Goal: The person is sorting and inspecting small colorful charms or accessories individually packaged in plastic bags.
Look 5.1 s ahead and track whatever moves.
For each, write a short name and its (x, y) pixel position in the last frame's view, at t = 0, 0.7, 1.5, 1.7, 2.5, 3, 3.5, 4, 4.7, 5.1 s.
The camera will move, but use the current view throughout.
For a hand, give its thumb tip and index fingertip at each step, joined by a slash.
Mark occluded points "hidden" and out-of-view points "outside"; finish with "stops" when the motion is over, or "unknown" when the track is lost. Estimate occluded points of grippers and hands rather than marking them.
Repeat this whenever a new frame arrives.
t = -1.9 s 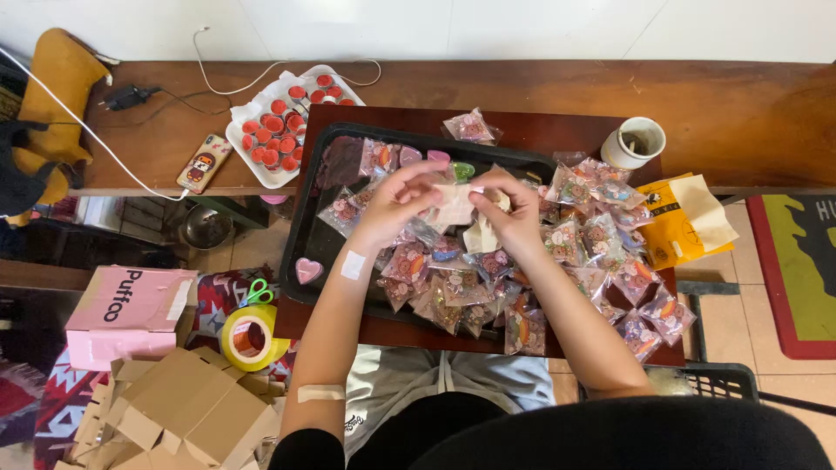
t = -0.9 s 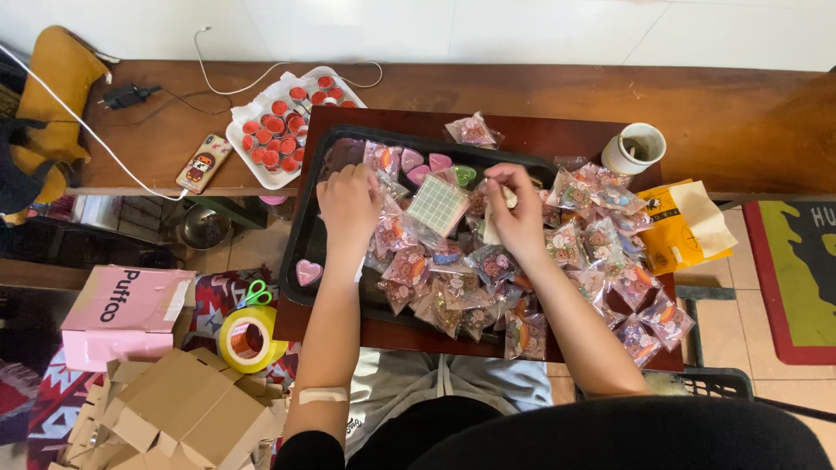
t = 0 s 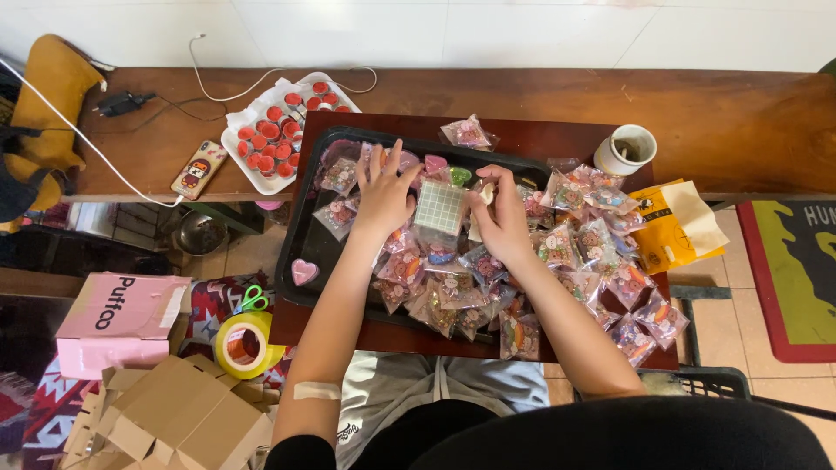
cream wiping cloth: (481, 202) (483, 189) (469, 206) (467, 200) (467, 206) (469, 201) (481, 212) (485, 214) (468, 240) (468, 248)
purple heart with blue sides: (414, 179) (426, 172) (449, 188) (450, 187) (443, 191) (453, 194) (450, 187) (469, 176) (468, 193) (460, 203)
left hand: (408, 201)/(419, 166) (435, 194)/(426, 162) (458, 217)/(444, 168) (457, 213)/(448, 174) (437, 203)/(438, 175) (454, 214)/(445, 181) (452, 208)/(451, 174) (426, 209)/(419, 186) (416, 216)/(409, 206) (401, 200)/(395, 193)
right hand: (473, 195)/(483, 173) (500, 192)/(508, 172) (457, 210)/(454, 196) (460, 208)/(459, 190) (457, 207)/(473, 195) (459, 206)/(458, 187) (469, 209)/(465, 175) (469, 198)/(483, 165) (472, 198)/(480, 184) (466, 208)/(474, 193)

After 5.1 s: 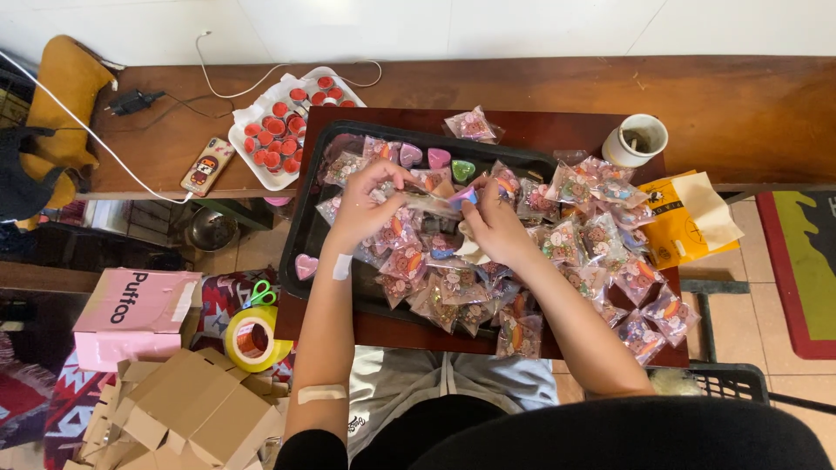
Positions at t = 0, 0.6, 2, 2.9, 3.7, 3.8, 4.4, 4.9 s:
cream wiping cloth: (470, 243) (459, 227) (473, 223) stops
green checked plastic bag: (427, 204) (403, 165) (412, 167) (432, 185) (429, 204) (429, 206) (430, 186) (448, 198)
left hand: (402, 195)/(396, 188) (384, 167)/(373, 164) (413, 175)/(401, 153) (435, 191)/(425, 177) (445, 211)/(454, 180) (450, 215)/(456, 184) (446, 203)/(437, 168) (440, 189)/(449, 178)
right hand: (467, 203)/(477, 187) (476, 193)/(484, 176) (453, 217)/(467, 180) (475, 191)/(470, 180) (469, 204)/(468, 177) (467, 205)/(466, 180) (462, 205)/(473, 186) (472, 194)/(475, 187)

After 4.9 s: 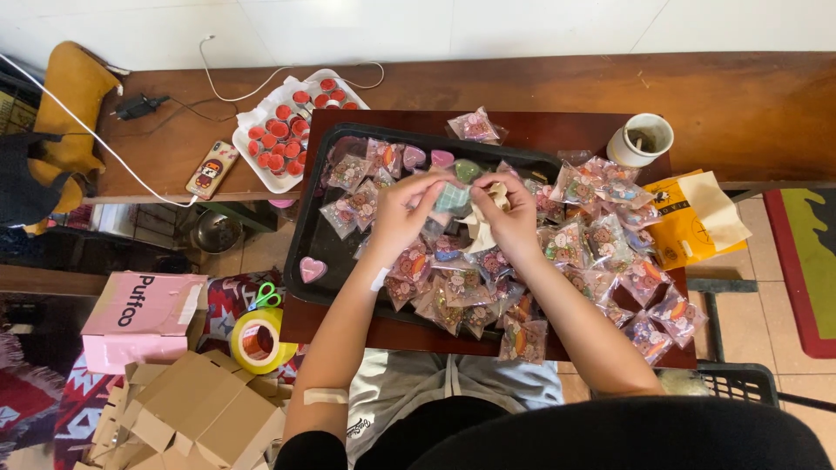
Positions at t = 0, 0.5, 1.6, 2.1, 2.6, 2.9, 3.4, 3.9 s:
cream wiping cloth: (482, 225) (484, 226) (494, 222) (491, 216) (489, 213) (488, 213) (497, 206) (489, 191)
green checked plastic bag: (451, 197) (458, 206) (437, 188) (397, 178) (352, 167) stops
pale pink heart: (312, 269) (312, 269) (312, 269) (312, 269) (312, 269) (312, 269) (365, 234) (429, 193)
left hand: (442, 188)/(451, 177) (441, 196)/(453, 187) (421, 182)/(419, 165) (376, 181)/(378, 176) (413, 206)/(415, 192) (381, 199)/(387, 177) (333, 264)/(326, 242) (436, 201)/(427, 164)
right hand: (475, 193)/(478, 186) (481, 192)/(479, 186) (492, 183)/(490, 168) (497, 180)/(491, 180) (482, 190)/(484, 178) (483, 188)/(486, 175) (507, 181)/(514, 164) (501, 180)/(516, 164)

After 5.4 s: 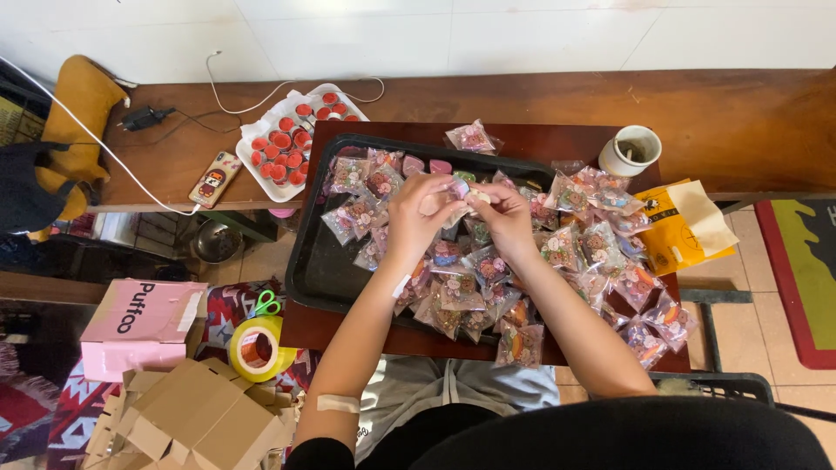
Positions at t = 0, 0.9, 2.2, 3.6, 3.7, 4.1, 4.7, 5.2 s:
cream wiping cloth: (478, 198) (486, 197) (472, 225) (470, 267) (470, 265) (476, 232) stops
peach checked plastic bag: (431, 202) (431, 202) (447, 208) (370, 170) (371, 170) (413, 178) (441, 187) (452, 194)
pale pink heart: (458, 189) (458, 193) (482, 185) (452, 226) (452, 224) (462, 196) (471, 189) (470, 196)
left hand: (459, 203)/(448, 178) (466, 207)/(459, 180) (438, 201)/(433, 200) (352, 166)/(335, 148) (351, 165)/(324, 147) (399, 174)/(395, 167) (430, 191)/(425, 178) (437, 199)/(433, 183)
right hand: (471, 199)/(469, 186) (484, 189)/(484, 177) (484, 189)/(483, 173) (449, 239)/(458, 214) (448, 238)/(455, 213) (460, 218)/(471, 181) (472, 204)/(475, 182) (472, 201)/(471, 195)

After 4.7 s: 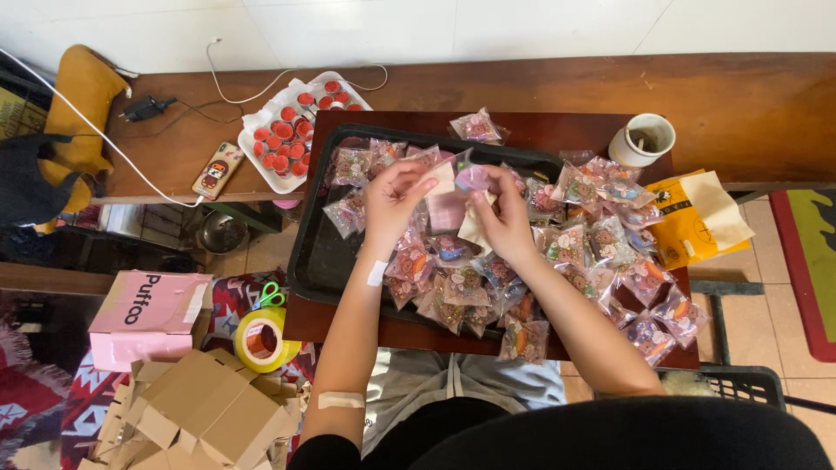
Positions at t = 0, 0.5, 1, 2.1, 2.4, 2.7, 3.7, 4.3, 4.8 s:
cream wiping cloth: (473, 226) (476, 228) (474, 228) (483, 225) (481, 226) (484, 224) (491, 233) stops
peach checked plastic bag: (439, 178) (448, 185) (444, 194) (425, 184) (441, 191) (454, 200) (463, 204) (464, 205) (459, 199)
left hand: (431, 181)/(425, 167) (438, 189)/(433, 173) (451, 202)/(446, 173) (452, 198)/(444, 169) (449, 194)/(444, 167) (450, 194)/(451, 177) (444, 188)/(451, 183) (441, 189)/(442, 189) (441, 192)/(436, 161)
right hand: (474, 194)/(477, 172) (474, 191)/(473, 185) (466, 201)/(465, 189) (481, 196)/(482, 194) (469, 198)/(467, 188) (482, 190)/(480, 188) (486, 190)/(484, 180) (495, 189)/(487, 189) (479, 190)/(483, 165)

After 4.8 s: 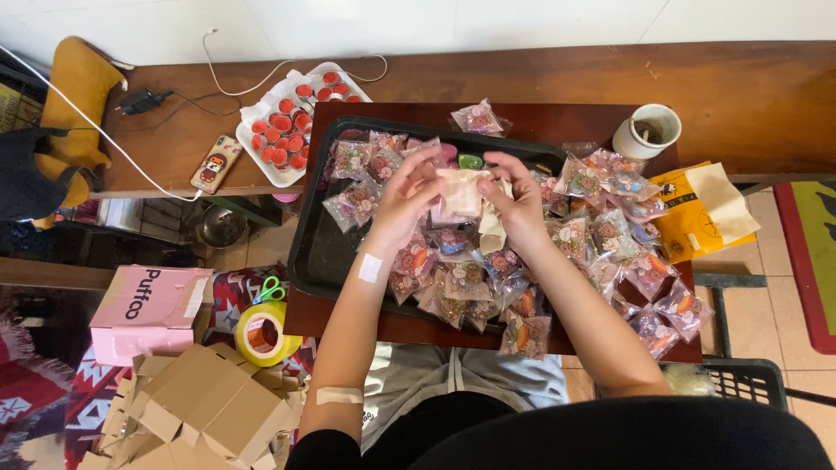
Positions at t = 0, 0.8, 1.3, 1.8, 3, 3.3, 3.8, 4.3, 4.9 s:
cream wiping cloth: (492, 222) (496, 196) hidden hidden (509, 173) (499, 171) (480, 183) (494, 177) (485, 187)
lilac heart: hidden hidden hidden (418, 149) (425, 147) (452, 167) (457, 184) (473, 186) (461, 173)
filled bag with orange print: (423, 155) (423, 155) (424, 163) (401, 164) hidden hidden (391, 151) stops
left hand: (442, 186)/(437, 154) (378, 167)/(376, 155) (430, 197)/(447, 180) (433, 203)/(431, 194) (421, 158)/(421, 136) (454, 187)/(449, 150) (471, 198)/(468, 158) (480, 202)/(481, 160) (472, 195)/(466, 155)
right hand: (480, 184)/(484, 159) (509, 179)/(505, 168) (482, 200)/(467, 191) (483, 208)/(472, 196) (509, 179)/(535, 150) (505, 171)/(518, 149) (485, 186)/(477, 157) (493, 177)/(493, 160) (482, 188)/(481, 173)

